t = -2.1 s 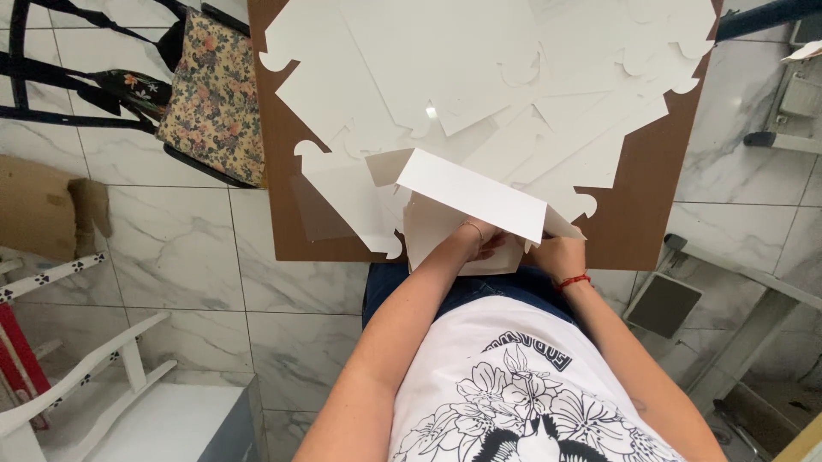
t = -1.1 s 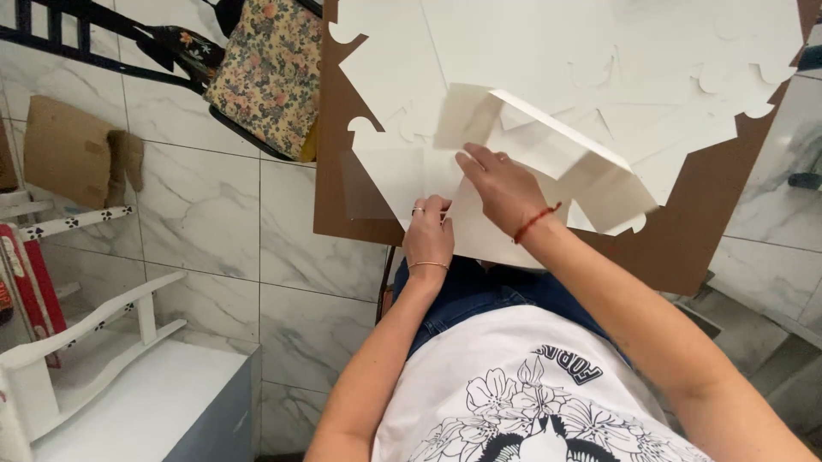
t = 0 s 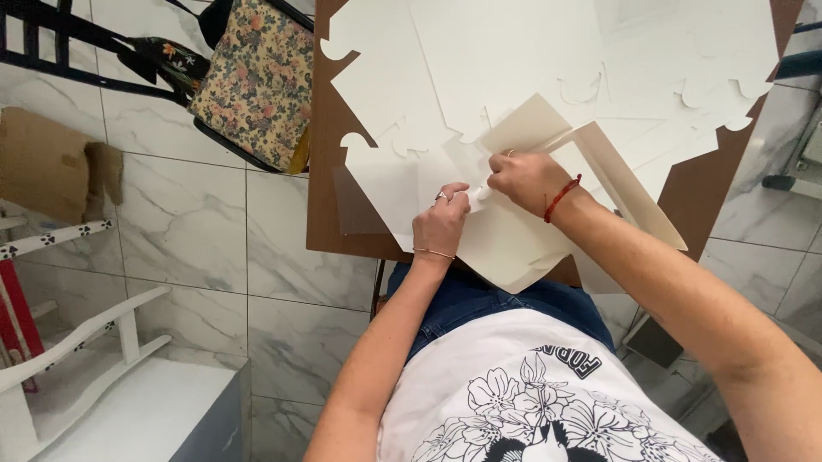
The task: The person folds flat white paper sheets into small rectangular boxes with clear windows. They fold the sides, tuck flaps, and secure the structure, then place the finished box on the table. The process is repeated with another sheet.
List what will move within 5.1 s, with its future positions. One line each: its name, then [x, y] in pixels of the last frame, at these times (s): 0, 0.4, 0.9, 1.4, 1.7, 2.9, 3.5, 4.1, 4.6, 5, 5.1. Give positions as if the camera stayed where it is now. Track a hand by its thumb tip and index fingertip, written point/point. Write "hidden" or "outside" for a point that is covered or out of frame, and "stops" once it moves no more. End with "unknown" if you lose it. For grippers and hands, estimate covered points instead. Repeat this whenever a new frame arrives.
white paper box with clear window: [527, 196] [521, 201] [514, 202] [513, 206] [518, 218] [537, 224] [538, 227] [540, 209] [532, 192] [511, 186] [505, 182]
left hand: [463, 203]/[463, 211] [467, 202]/[465, 206] [448, 215]/[450, 216] [450, 198]/[449, 203] [450, 208]/[448, 197] [503, 179]/[498, 191] [522, 181]/[516, 199] [511, 160]/[512, 170] [610, 289]/[608, 226] [561, 236]/[565, 220] [557, 231]/[561, 214]
right hand: [510, 178]/[509, 186] [501, 179]/[501, 188] [482, 194]/[485, 197] [476, 182]/[461, 180] [473, 200]/[469, 203] [567, 178]/[566, 172] [559, 182]/[551, 163] [589, 239]/[614, 162] [635, 210]/[624, 205] [584, 231]/[583, 217] [586, 215]/[599, 212]

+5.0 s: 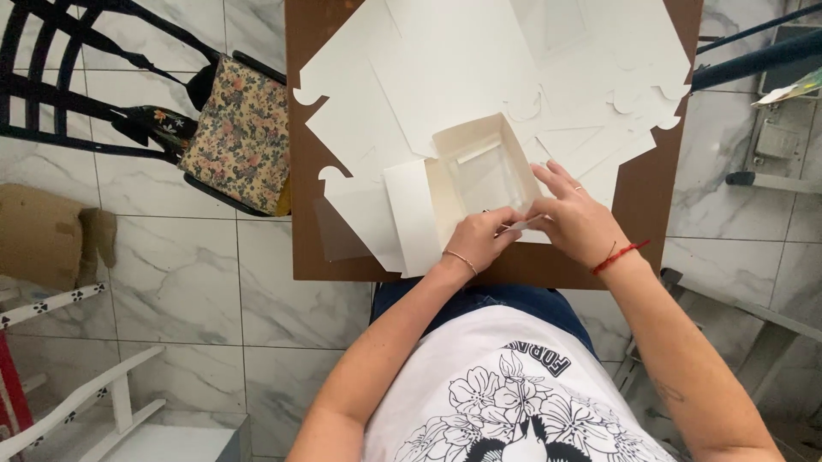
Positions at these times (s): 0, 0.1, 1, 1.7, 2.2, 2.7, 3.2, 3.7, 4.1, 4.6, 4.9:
white paper box with clear window: [466, 195] [460, 193] [456, 213] [466, 220] [488, 228] [495, 224] [495, 206] [479, 209] stops
left hand: [518, 235]/[519, 220] [514, 231]/[515, 216] [497, 186]/[503, 187] [500, 187]/[499, 185] [494, 180]/[497, 177] [495, 224]/[490, 219] [436, 193]/[455, 158] [424, 230]/[447, 224] [429, 230]/[453, 216] [421, 235]/[453, 219] [461, 245]/[460, 209]
right hand: [534, 226]/[532, 214] [534, 212]/[544, 208] [539, 178]/[500, 168] [501, 181]/[489, 164] [492, 202]/[496, 153] [546, 212]/[529, 147] [574, 218]/[547, 169] [513, 255]/[498, 240] [525, 245]/[509, 229] [517, 250]/[500, 232] [506, 232]/[518, 194]

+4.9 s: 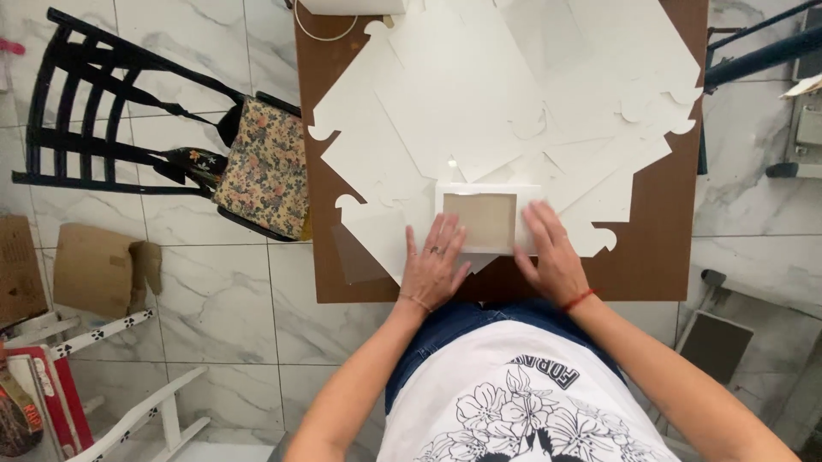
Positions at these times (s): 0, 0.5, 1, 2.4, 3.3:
white paper box with clear window: [488, 219] [486, 218] [490, 219] [491, 218] outside
left hand: [471, 261]/[467, 227] [459, 226]/[417, 187] [483, 199]/[468, 184] [465, 181]/[444, 165] outside
right hand: [515, 247]/[523, 210] [509, 239]/[545, 204] [505, 234]/[536, 207] [510, 230]/[542, 206] outside

